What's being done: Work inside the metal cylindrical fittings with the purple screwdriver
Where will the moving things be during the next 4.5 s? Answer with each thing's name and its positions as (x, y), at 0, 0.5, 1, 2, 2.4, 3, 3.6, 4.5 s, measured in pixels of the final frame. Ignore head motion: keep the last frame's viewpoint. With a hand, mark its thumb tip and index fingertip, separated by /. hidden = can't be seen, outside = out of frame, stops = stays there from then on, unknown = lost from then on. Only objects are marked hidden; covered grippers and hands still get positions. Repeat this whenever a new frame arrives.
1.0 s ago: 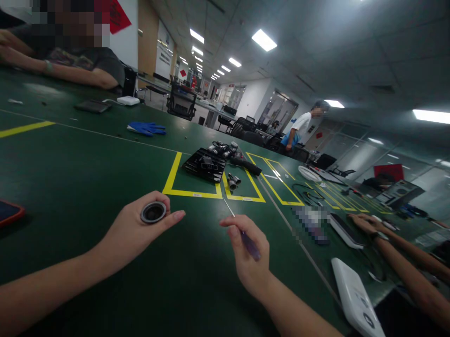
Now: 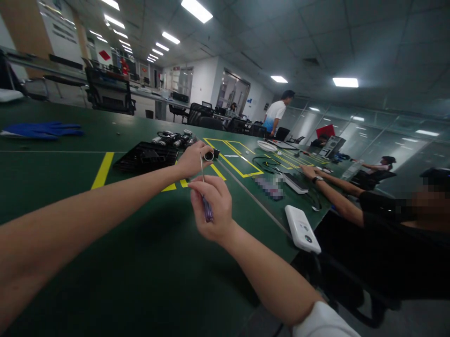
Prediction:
purple-handled screwdriver: (206, 201) (202, 214) (224, 193) (226, 192) (225, 193) (223, 193) (193, 227) (183, 236)
metal cylindrical fitting: (208, 156) hidden hidden (193, 174) stops
metal cylindrical fitting: hidden hidden hidden hidden hidden (162, 205) (145, 229) (147, 235)
left hand: (211, 162)/(212, 154) (209, 172)/(209, 165) unknown
right hand: (194, 195)/(187, 189) (187, 205)/(177, 196) (213, 187)/(205, 179) (216, 184)/(209, 180) (214, 185)/(207, 181) (209, 188)/(201, 185) (168, 229)/(173, 233) (162, 239)/(165, 244)

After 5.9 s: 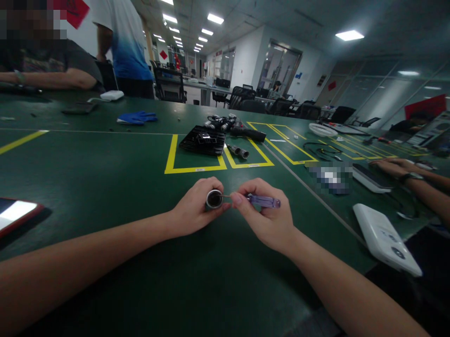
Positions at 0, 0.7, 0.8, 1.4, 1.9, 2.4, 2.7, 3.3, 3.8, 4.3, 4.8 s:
purple-handled screwdriver: (255, 199) (250, 200) (250, 201) (250, 195) (251, 189) (254, 189) (253, 191) (253, 193) (251, 194) stops
right hand: (233, 198)/(237, 204) (230, 200)/(234, 205) (230, 200)/(234, 204) (232, 195)/(236, 201) (233, 190)/(237, 193) (235, 191)/(239, 193) (234, 192)/(238, 195) (235, 193)/(239, 198) (232, 196)/(236, 200) unknown

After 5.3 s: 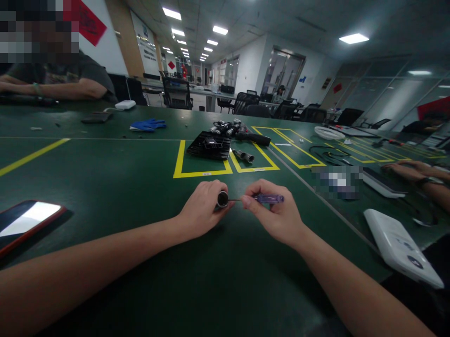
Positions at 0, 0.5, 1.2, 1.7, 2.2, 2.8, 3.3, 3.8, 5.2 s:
purple-handled screwdriver: (260, 198) (258, 198) (265, 196) (263, 196) (263, 193) (262, 187) (264, 190) (265, 195) (260, 218)
metal cylindrical fitting: (222, 198) (222, 199) (223, 203) (228, 211) (229, 212) (223, 207) (223, 207) (223, 206) (223, 203)
left hand: (231, 203)/(225, 198) (232, 203)/(226, 198) (232, 204)/(228, 199) (236, 211)/(234, 204) (237, 212)/(234, 206) (235, 210)/(230, 202) (235, 210)/(230, 201) (236, 210)/(229, 202) (231, 208)/(229, 201)
right hand: (240, 200)/(246, 205) (241, 200)/(246, 206) (244, 195)/(249, 202) (243, 196)/(249, 204) (243, 193)/(251, 201) (247, 185)/(251, 192) (247, 189)/(250, 195) (245, 193)/(250, 202) (241, 222)/(244, 225)

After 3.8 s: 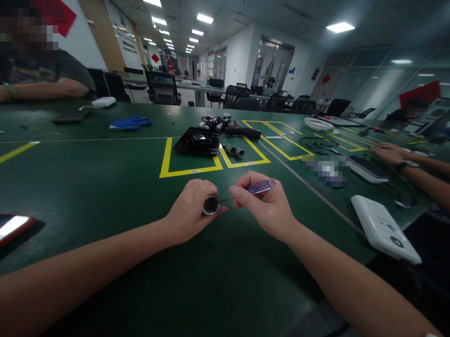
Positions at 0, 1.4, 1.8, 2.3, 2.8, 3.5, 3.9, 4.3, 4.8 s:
purple-handled screwdriver: (251, 190) (245, 215) (254, 196) (249, 199) (245, 200) (247, 199) (251, 198) (251, 193) (251, 190)
right hand: (230, 190)/(236, 199) (225, 221)/(228, 224) (231, 199)/(238, 207) (227, 202)/(231, 208) (224, 205)/(228, 208) (225, 203)/(229, 208) (228, 199)/(234, 206) (229, 195)/(234, 203) (228, 192)/(235, 199)

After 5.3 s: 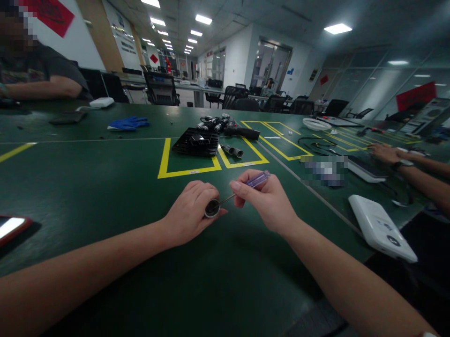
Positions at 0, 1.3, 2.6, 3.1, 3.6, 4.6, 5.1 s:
purple-handled screwdriver: (248, 185) (187, 251) (199, 237) (280, 160) (306, 148) (311, 147) (306, 160)
metal cylindrical fitting: (212, 208) (161, 225) (164, 227) (162, 182) hidden hidden (173, 168)
metal cylindrical fitting: (229, 150) (229, 150) (229, 150) (229, 150) (229, 150) (230, 150) (218, 193)
left hand: (224, 211)/(218, 203) (180, 225)/(173, 218) (180, 227)/(175, 220) (180, 185)/(168, 177) (191, 171)/(182, 165) (232, 153)/(232, 147) (223, 204)/(224, 186)
right hand: (228, 184)/(236, 193) (158, 273)/(162, 274) (171, 254)/(175, 254) (259, 157)/(259, 162) (291, 139)/(292, 145) (294, 137)/(293, 144) (290, 150)/(288, 162)

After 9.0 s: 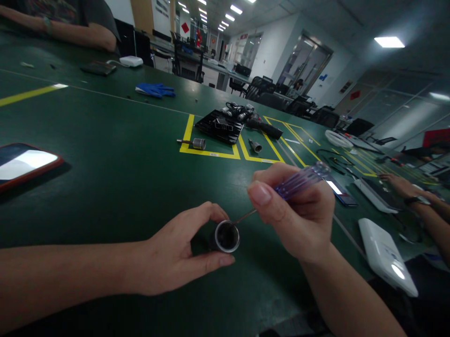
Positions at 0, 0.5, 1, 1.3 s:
purple-handled screwdriver: (287, 188) (285, 202) (295, 213) (290, 220)
right hand: (246, 191)/(258, 217) (246, 206)/(257, 225) (255, 225)/(266, 245) (247, 231)/(260, 248)

